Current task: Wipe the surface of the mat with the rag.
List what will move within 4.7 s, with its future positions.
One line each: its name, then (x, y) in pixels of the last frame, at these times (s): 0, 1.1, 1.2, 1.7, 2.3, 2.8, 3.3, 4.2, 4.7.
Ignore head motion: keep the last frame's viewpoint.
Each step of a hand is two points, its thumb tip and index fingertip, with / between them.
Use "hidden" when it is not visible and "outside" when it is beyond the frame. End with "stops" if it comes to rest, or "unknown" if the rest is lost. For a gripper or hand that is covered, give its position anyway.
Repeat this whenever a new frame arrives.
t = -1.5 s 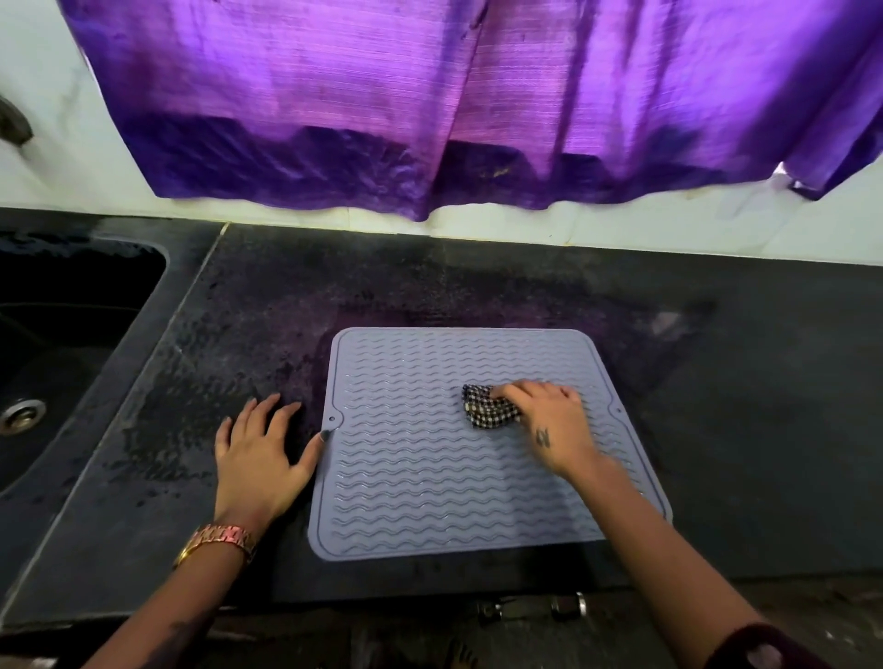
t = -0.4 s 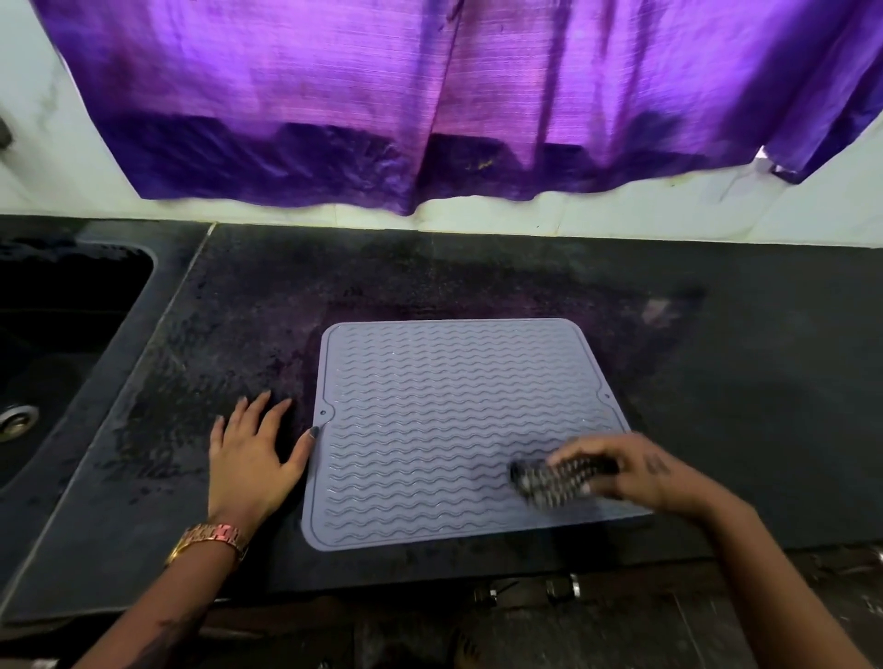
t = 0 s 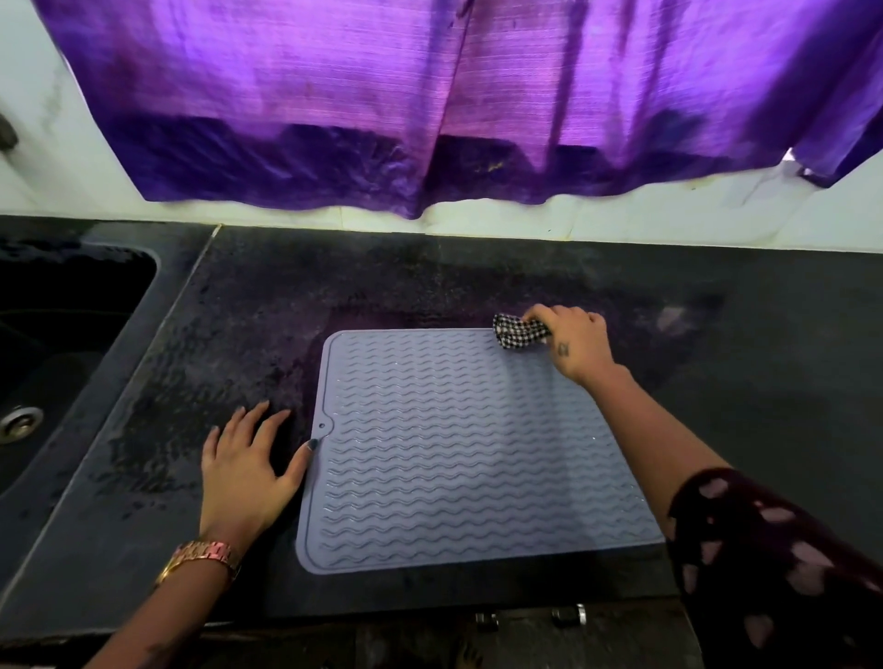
black and white checkered rag: (520, 331) (564, 465) (573, 489) (615, 506) (543, 337) (581, 441) (616, 528) (348, 499) (386, 492)
right hand: (551, 336)/(526, 319) (606, 489)/(566, 452) (620, 511)/(574, 473) (656, 519)/(611, 491) (567, 347)/(551, 327) (618, 456)/(585, 429) (650, 531)/(607, 504) (321, 495)/(374, 445) (381, 496)/(403, 456)

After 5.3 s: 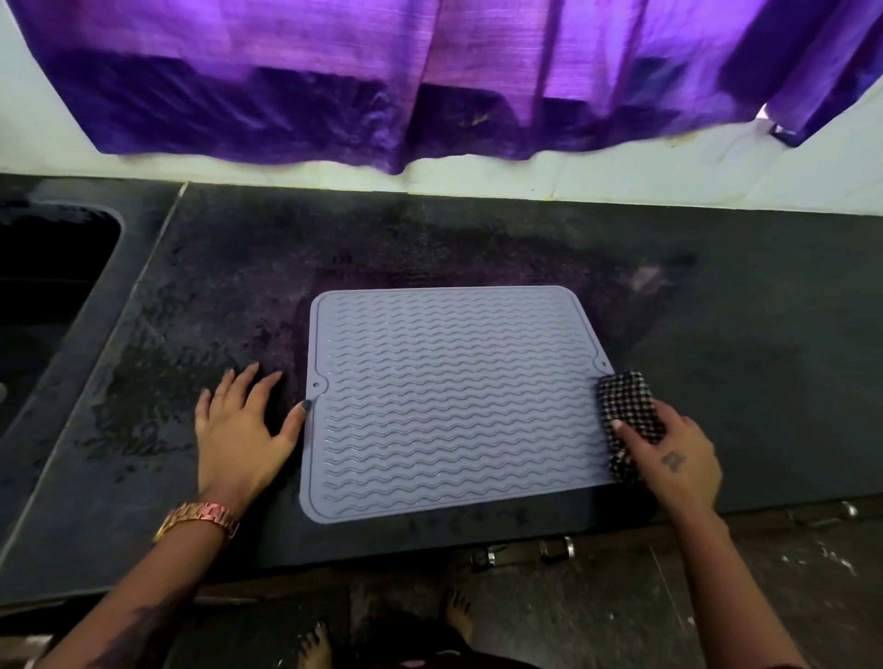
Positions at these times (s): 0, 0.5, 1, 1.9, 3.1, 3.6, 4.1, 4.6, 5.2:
black and white checkered rag: (628, 418) (336, 382) (416, 361) (448, 325) (562, 309) (462, 298) (339, 309) (354, 339) (353, 360)
right hand: (616, 424)/(647, 407) (324, 386)/(348, 332) (413, 359)/(431, 317) (445, 321)/(469, 282) (563, 309)/(583, 281) (479, 308)/(467, 278) (351, 327)/(329, 296) (398, 351)/(338, 325) (404, 358)/(350, 333)

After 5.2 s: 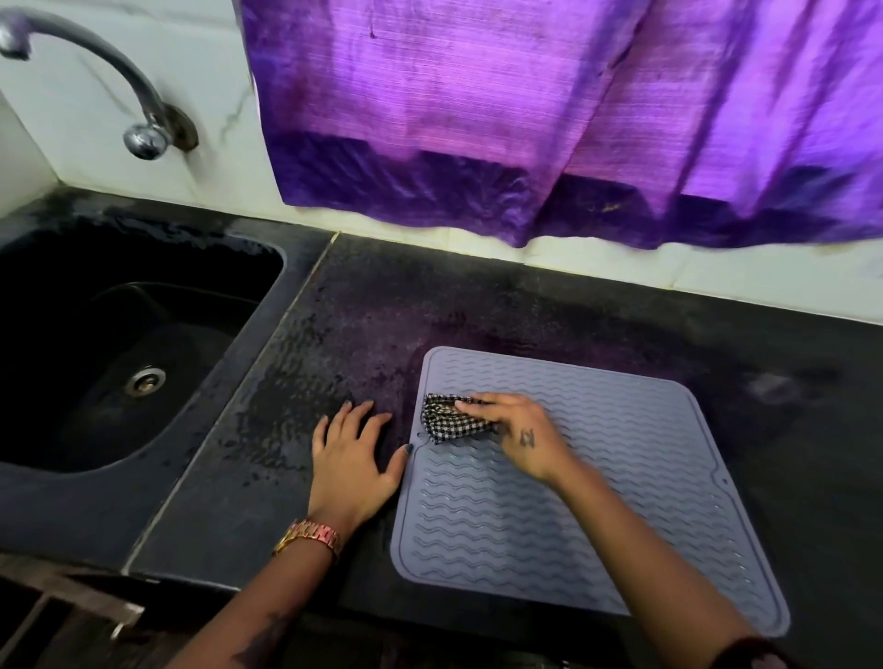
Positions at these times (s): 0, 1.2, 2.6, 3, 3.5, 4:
black and white checkered rag: (457, 418) (460, 476) (486, 577) (549, 586) (552, 521) (537, 464)
right hand: (506, 426)/(459, 391) (507, 499)/(458, 451) (516, 592)/(478, 565) (560, 606)/(531, 583) (595, 549)/(550, 516) (579, 495)/(538, 459)

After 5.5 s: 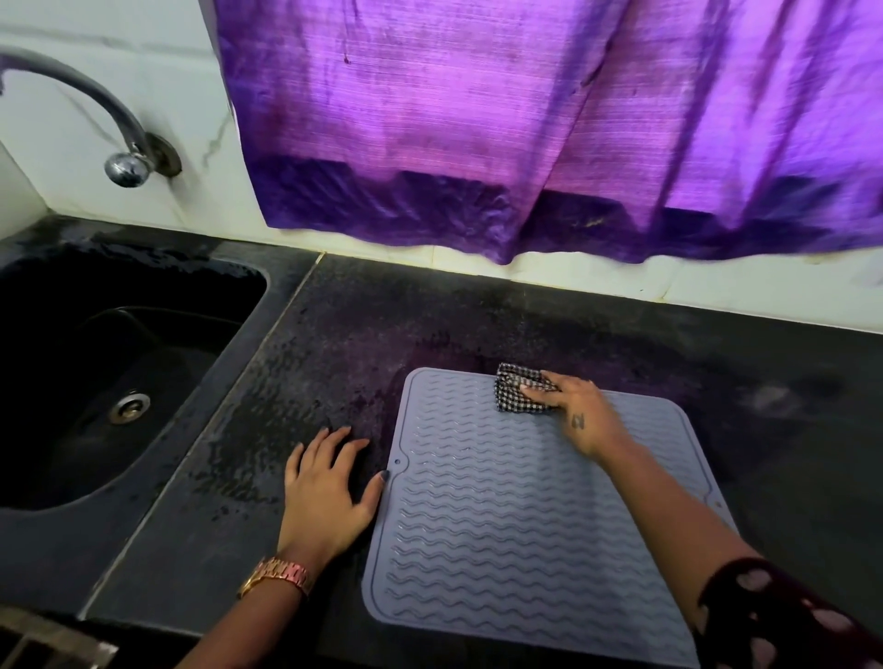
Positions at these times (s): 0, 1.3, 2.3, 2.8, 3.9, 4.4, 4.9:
black and white checkered rag: (526, 389) (573, 453) (580, 530) (592, 586) (678, 615) (656, 562) (638, 474)
right hand: (576, 406)/(525, 378) (627, 491)/(574, 445) (635, 568)/(585, 515) (663, 622)/(598, 573) (740, 648)/(685, 609) (719, 590)/(664, 553) (695, 499)/(643, 458)

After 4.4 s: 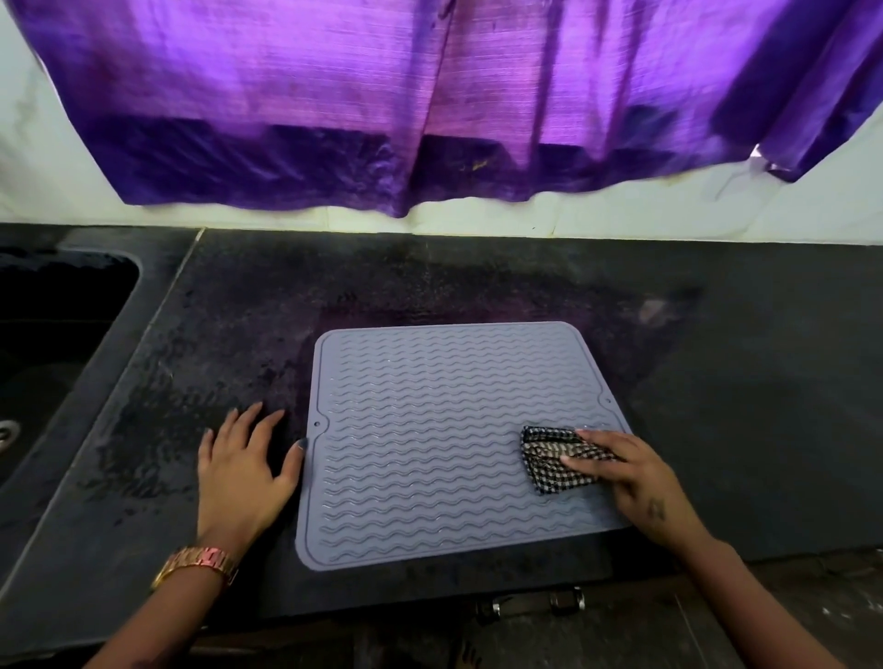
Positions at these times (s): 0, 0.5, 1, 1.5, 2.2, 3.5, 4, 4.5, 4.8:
black and white checkered rag: (561, 458) (542, 389) (529, 371) (524, 351) (524, 330) (573, 379) (585, 421) (593, 445) (604, 467)
right hand: (611, 467)/(567, 449) (589, 400)/(544, 374) (565, 385)/(524, 359) (552, 354)/(516, 338) (560, 335)/(521, 316) (611, 409)/(578, 373) (628, 469)/(592, 426) (622, 498)/(595, 455) (635, 529)/(609, 479)

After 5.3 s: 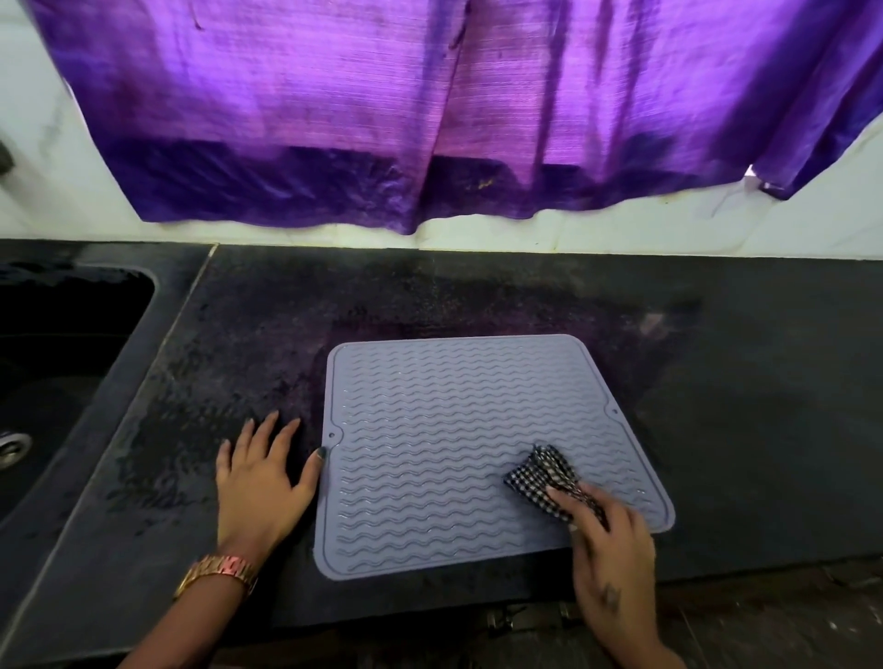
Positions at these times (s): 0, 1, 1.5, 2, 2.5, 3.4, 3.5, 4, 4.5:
black and white checkered rag: (550, 484) (360, 531) (363, 424) (362, 410) (346, 357) (560, 338) (566, 342) (609, 425) (623, 471)
right hand: (572, 533)/(551, 490) (398, 527)/(357, 524) (407, 423)/(366, 421) (409, 399)/(363, 401) (386, 379)/(340, 348) (580, 363)/(562, 333) (588, 365)/(567, 337) (637, 465)/(607, 423) (643, 520)/(622, 471)

